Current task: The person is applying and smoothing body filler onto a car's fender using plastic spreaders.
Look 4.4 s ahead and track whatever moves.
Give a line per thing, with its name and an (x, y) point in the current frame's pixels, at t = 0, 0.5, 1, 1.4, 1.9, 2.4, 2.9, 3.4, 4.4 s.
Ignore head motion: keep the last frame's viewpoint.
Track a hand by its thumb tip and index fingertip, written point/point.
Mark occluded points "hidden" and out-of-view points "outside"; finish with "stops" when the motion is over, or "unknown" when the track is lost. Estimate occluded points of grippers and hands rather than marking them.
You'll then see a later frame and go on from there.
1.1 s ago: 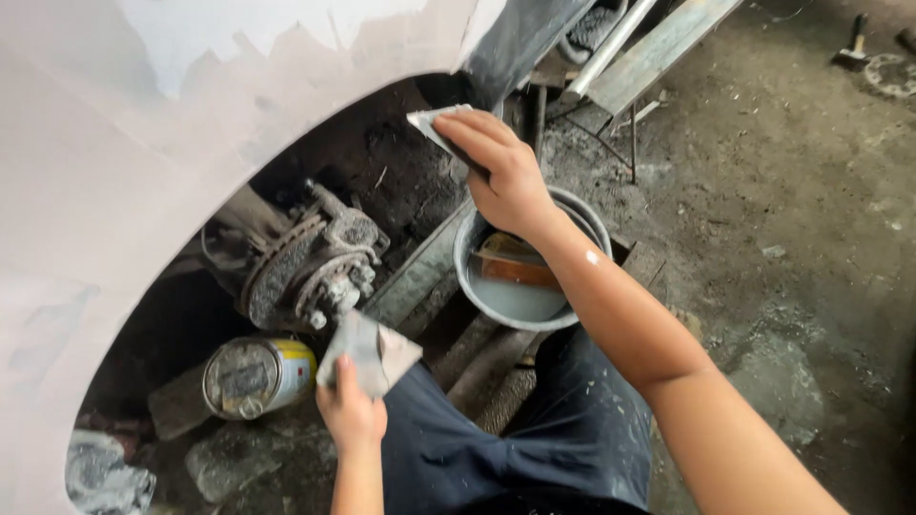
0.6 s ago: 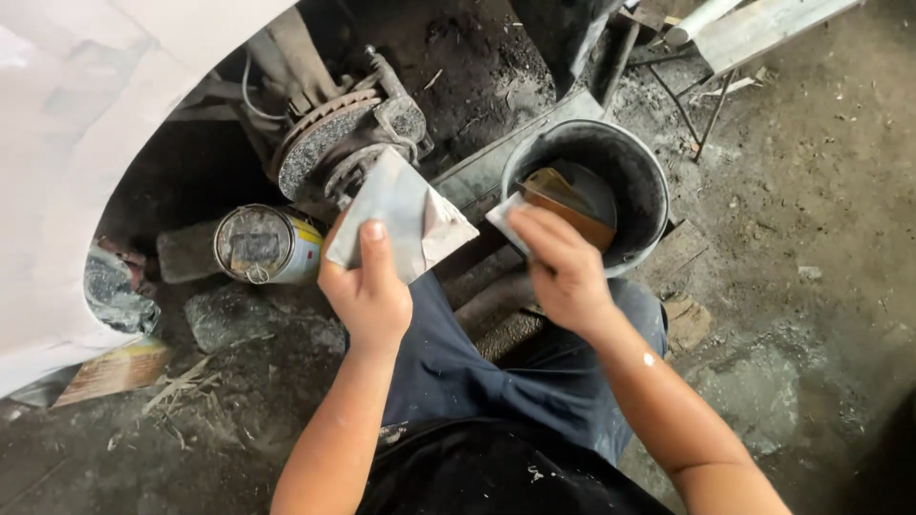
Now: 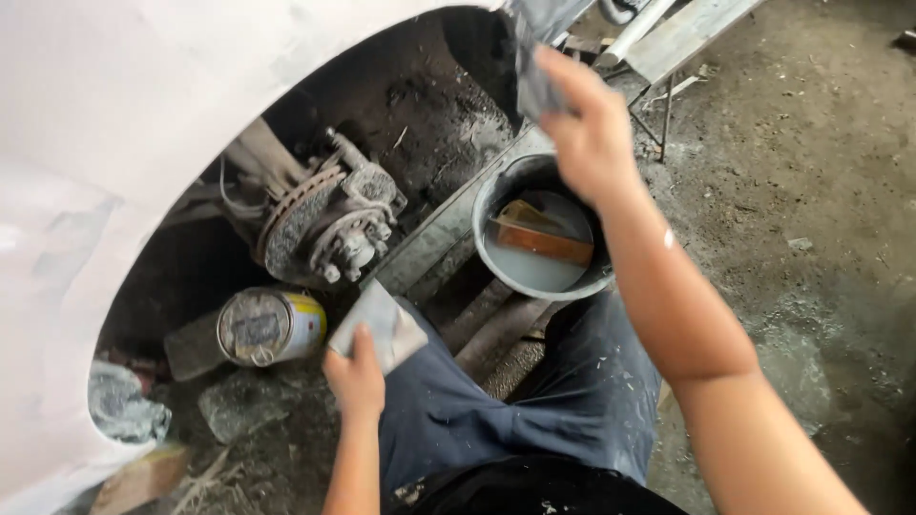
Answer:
flat gray filler spreader: (378, 329) (398, 346) (392, 346) (401, 347) (397, 333) (399, 329) (398, 330) (399, 328) (358, 308)
flat gray filler spreader: (537, 83) (519, 9) (512, 0) outside (500, 109) outside outside (338, 76) (468, 308)
left hand: (363, 329)/(368, 325) (379, 343)/(387, 339) (372, 344)/(382, 341) (382, 342)/(390, 341) (377, 332)/(385, 325) (379, 329)/(390, 323) (378, 328)/(392, 325) (378, 326)/(392, 323) (340, 327)/(341, 293)
right hand: (548, 125)/(527, 68) (522, 26)/outside outside (528, 24)/outside (505, 139)/(500, 66) (458, 25)/outside (478, 35)/outside (389, 117)/(327, 38) (474, 337)/(457, 301)

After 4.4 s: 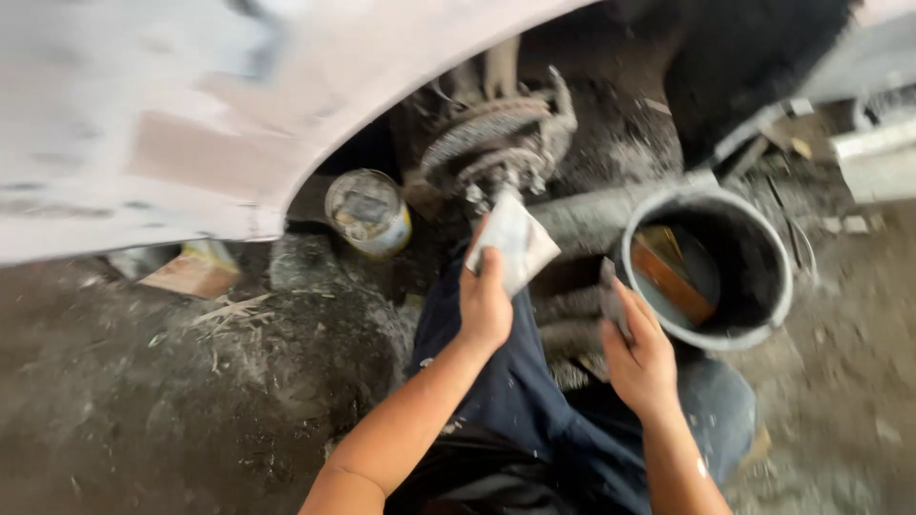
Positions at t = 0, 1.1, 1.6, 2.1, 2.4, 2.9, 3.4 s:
flat gray filler spreader: (511, 243) (514, 299) (514, 312) (504, 311) (506, 286) (532, 291) (542, 254)
flat gray filler spreader: (613, 298) (583, 303) (603, 299) (713, 249) (661, 268) (574, 270) hidden
left hand: (493, 249)/(497, 223) (497, 284)/(517, 287) (487, 280)/(511, 290) (477, 288)/(498, 291) (476, 275)/(496, 271) (512, 266)/(539, 248) (536, 271)/(546, 241)
right hand: (601, 326)/(606, 285) (544, 346)/(531, 323) (595, 323)/(608, 286) (737, 254)/(733, 233) (664, 292)/(671, 260) (549, 306)/(552, 265) (551, 311)/(555, 270)

